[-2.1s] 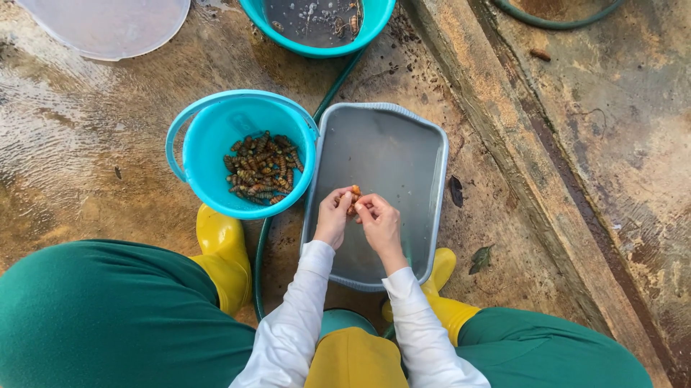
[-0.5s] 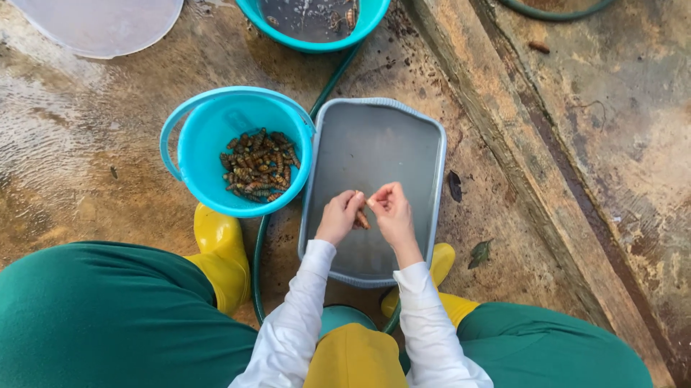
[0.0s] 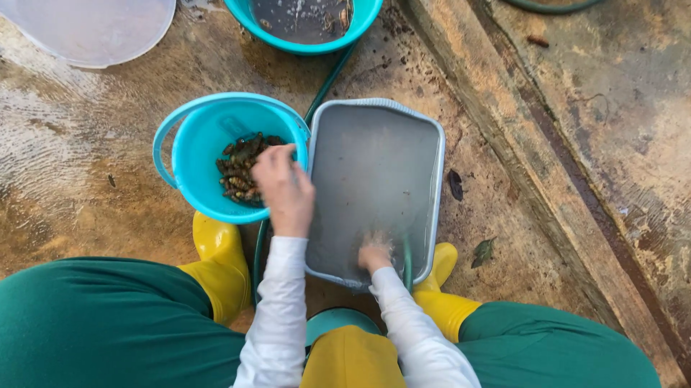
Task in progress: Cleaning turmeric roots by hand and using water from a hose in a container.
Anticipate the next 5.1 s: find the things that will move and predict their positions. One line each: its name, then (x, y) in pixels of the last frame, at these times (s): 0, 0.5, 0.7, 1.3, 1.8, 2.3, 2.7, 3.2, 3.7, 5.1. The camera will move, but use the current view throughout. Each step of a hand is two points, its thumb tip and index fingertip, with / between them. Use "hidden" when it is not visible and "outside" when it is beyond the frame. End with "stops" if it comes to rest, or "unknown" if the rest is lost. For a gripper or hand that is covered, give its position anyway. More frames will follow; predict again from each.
green garden hose: (257, 272) (257, 272) (257, 272) (257, 272) (257, 272) (262, 256) (265, 252) stops
large handful of turmeric roots: hidden hidden hidden hidden hidden hidden hidden hidden (361, 176) (245, 146)
left hand: (300, 167)/(293, 149) (354, 236)/(352, 224) (356, 220)/(349, 214) (310, 136)/(309, 135) (335, 159)/(331, 161) (356, 214)/(340, 187) (355, 216)/(337, 193) (350, 204)/(327, 201) (332, 182)/(332, 183) (232, 148)/(206, 128)
right hand: (362, 255)/(368, 231) (358, 237)/(363, 233) (358, 223)/(350, 222) (341, 149)/(329, 145) (400, 188)/(414, 179) (430, 233)/(454, 217) (426, 182)/(435, 173) (354, 165)/(361, 146) (389, 172)/(383, 173) (263, 171)/(281, 121)

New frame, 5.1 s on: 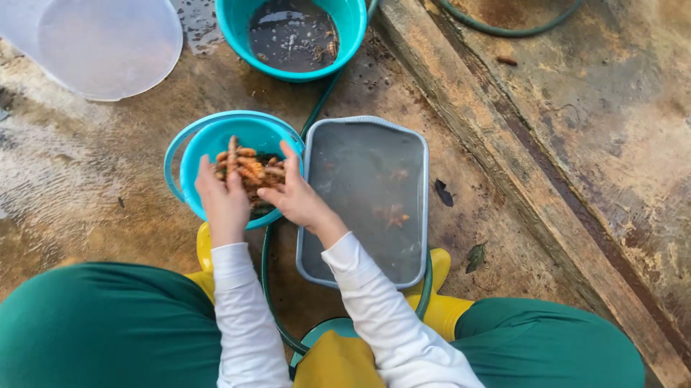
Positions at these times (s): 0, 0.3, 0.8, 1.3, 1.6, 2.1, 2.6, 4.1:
handful of turmeric roots: hidden hidden hidden (358, 236) (357, 205) hidden hidden hidden
left hand: (237, 173)/(214, 157) (285, 168)/(281, 164) (353, 228)/(344, 222) (352, 209)/(354, 217) (348, 174)/(350, 184) (273, 146)/(247, 127) (342, 203)/(335, 190) (245, 122)/(222, 104)
right hand: (265, 191)/(280, 146) (358, 186)/(359, 172) (354, 233)/(365, 224) (355, 217)/(351, 221) (350, 180)/(345, 185) (322, 149)/(316, 133) (348, 212)/(354, 195) (272, 139)/(275, 98)

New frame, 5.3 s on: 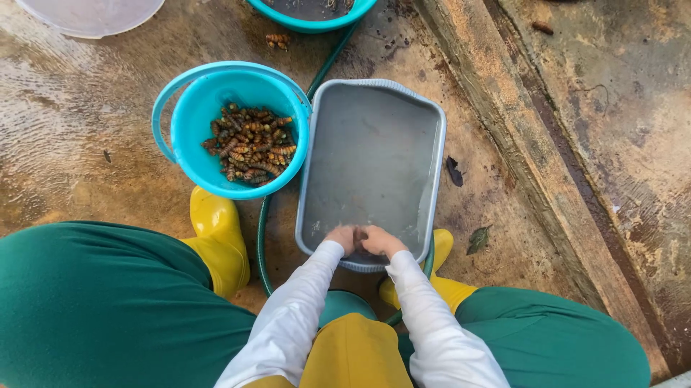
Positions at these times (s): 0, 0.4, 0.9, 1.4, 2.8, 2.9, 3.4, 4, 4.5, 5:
handful of turmeric roots: (358, 238) (356, 183) hidden hidden hidden hidden hidden hidden hidden hidden
handful of turmeric roots: hidden hidden hidden hidden hidden hidden hidden (344, 236) (349, 202) (264, 132)
left hand: (362, 242)/(356, 234) (347, 191)/(341, 182) (276, 141)/(262, 136) (295, 136)/(291, 140) (235, 119)/(224, 109) (258, 121)/(254, 113) (346, 218)/(341, 201) (331, 229)/(325, 223) (334, 193)/(337, 194) (249, 117)/(230, 94)
right hand: (362, 243)/(356, 236) (354, 188)/(352, 185) (359, 140)/(365, 126) (366, 138)/(349, 136) (268, 144)/(264, 111) (307, 138)/(306, 118) (360, 228)/(370, 211) (342, 235)/(347, 230) (343, 196)/(346, 201) (290, 128)/(284, 99)

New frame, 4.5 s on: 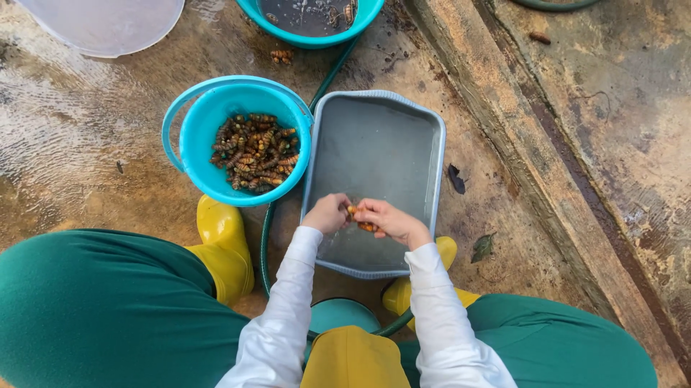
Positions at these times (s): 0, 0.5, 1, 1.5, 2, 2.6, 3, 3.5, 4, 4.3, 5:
handful of turmeric roots: (361, 220) (275, 154) hidden hidden hidden hidden hidden hidden hidden hidden hidden
left hand: (345, 211)/(348, 211) (260, 140)/(242, 118) (348, 204)/(348, 194) (339, 212)/(337, 211) (339, 220)/(336, 215) (343, 227)/(345, 228) (344, 183)/(349, 162) (348, 217)/(345, 206) (356, 211)/(351, 206) (315, 138)/(312, 132) (374, 165)/(373, 153)
right hand: (355, 215)/(358, 220) (302, 149)/(295, 120) (364, 224)/(377, 211) (317, 239)/(317, 226) (328, 247)/(327, 238) (345, 136)/(337, 120) (395, 174)/(402, 150) (368, 221)/(372, 205) (366, 220)/(363, 220) (332, 168)/(341, 164) (391, 195)/(401, 169)

